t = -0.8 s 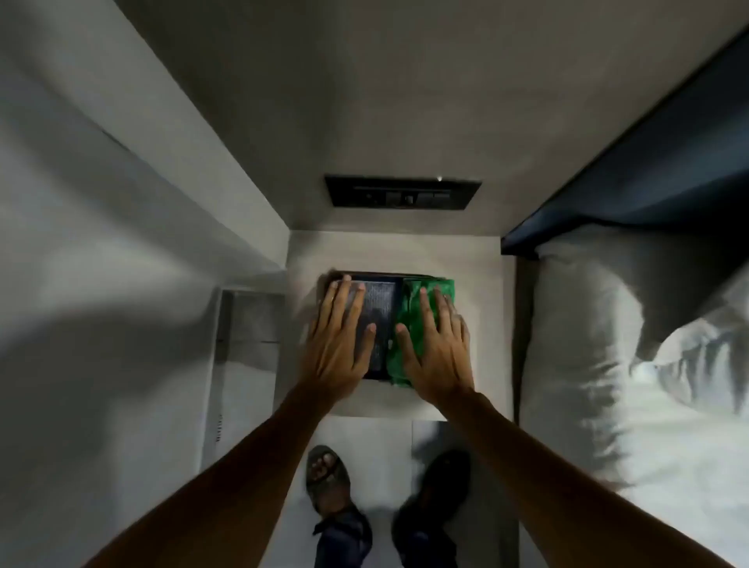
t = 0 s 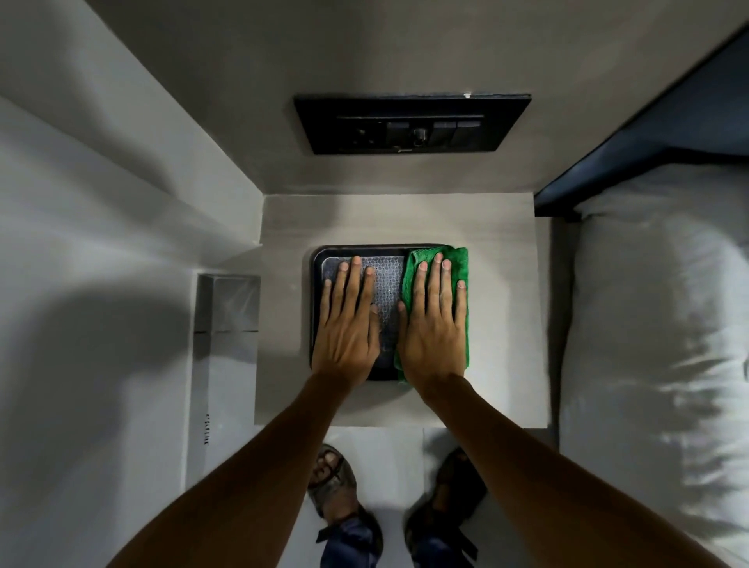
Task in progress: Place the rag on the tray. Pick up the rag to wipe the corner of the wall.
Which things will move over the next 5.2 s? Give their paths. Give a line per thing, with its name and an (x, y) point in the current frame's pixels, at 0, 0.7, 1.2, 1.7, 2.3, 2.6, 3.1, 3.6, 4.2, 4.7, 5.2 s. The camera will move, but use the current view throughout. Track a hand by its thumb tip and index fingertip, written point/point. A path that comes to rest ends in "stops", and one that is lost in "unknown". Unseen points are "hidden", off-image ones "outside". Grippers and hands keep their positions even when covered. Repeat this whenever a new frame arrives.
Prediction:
green rag: (434, 307) (430, 306) (428, 359) (255, 464) (230, 458) (210, 446) (216, 459) (213, 468) (216, 474) (221, 472) (225, 459)
left hand: (371, 306)/(364, 269) (370, 302)/(362, 260) (297, 335)/(291, 296) (178, 477)/(172, 439) (216, 526)/(209, 490) (207, 521)/(209, 500) (204, 528)/(213, 511) (230, 526)/(213, 504) (253, 531)/(209, 515) stops
right hand: (407, 302)/(432, 266) (424, 312)/(423, 269) (432, 325)/(419, 311) (258, 417)/(235, 416) (236, 435)/(234, 419) (204, 423)/(206, 416) (217, 455)/(210, 435) (207, 470)/(206, 444) (215, 483)/(205, 460) (216, 477)/(204, 460) (217, 471)/(205, 458)

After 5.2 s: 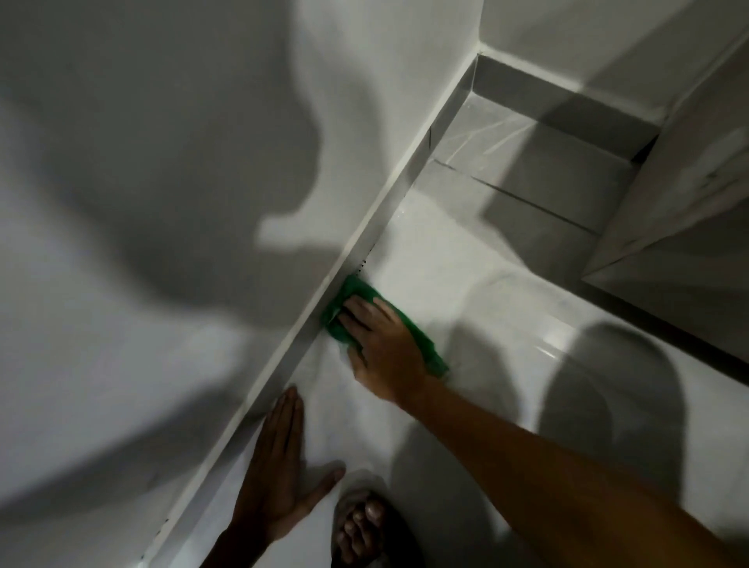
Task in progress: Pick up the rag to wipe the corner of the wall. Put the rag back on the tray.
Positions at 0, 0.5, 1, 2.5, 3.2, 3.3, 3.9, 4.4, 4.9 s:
green rag: (374, 328) (355, 339) (371, 307) (359, 339) (349, 344) (347, 344) (381, 383) outside hidden
left hand: (341, 470)/(295, 399) (344, 469)/(297, 397) (344, 466)/(298, 398) (343, 475)/(295, 403) (347, 472)/(296, 401) (346, 474)/(295, 403) (319, 458)/(311, 392) outside/(417, 258) unknown
right hand: (352, 338)/(343, 311) (334, 346)/(343, 311) (363, 309)/(367, 282) (346, 344)/(349, 305) (336, 359)/(332, 323) (336, 349)/(330, 318) (377, 354)/(370, 344) outside unknown

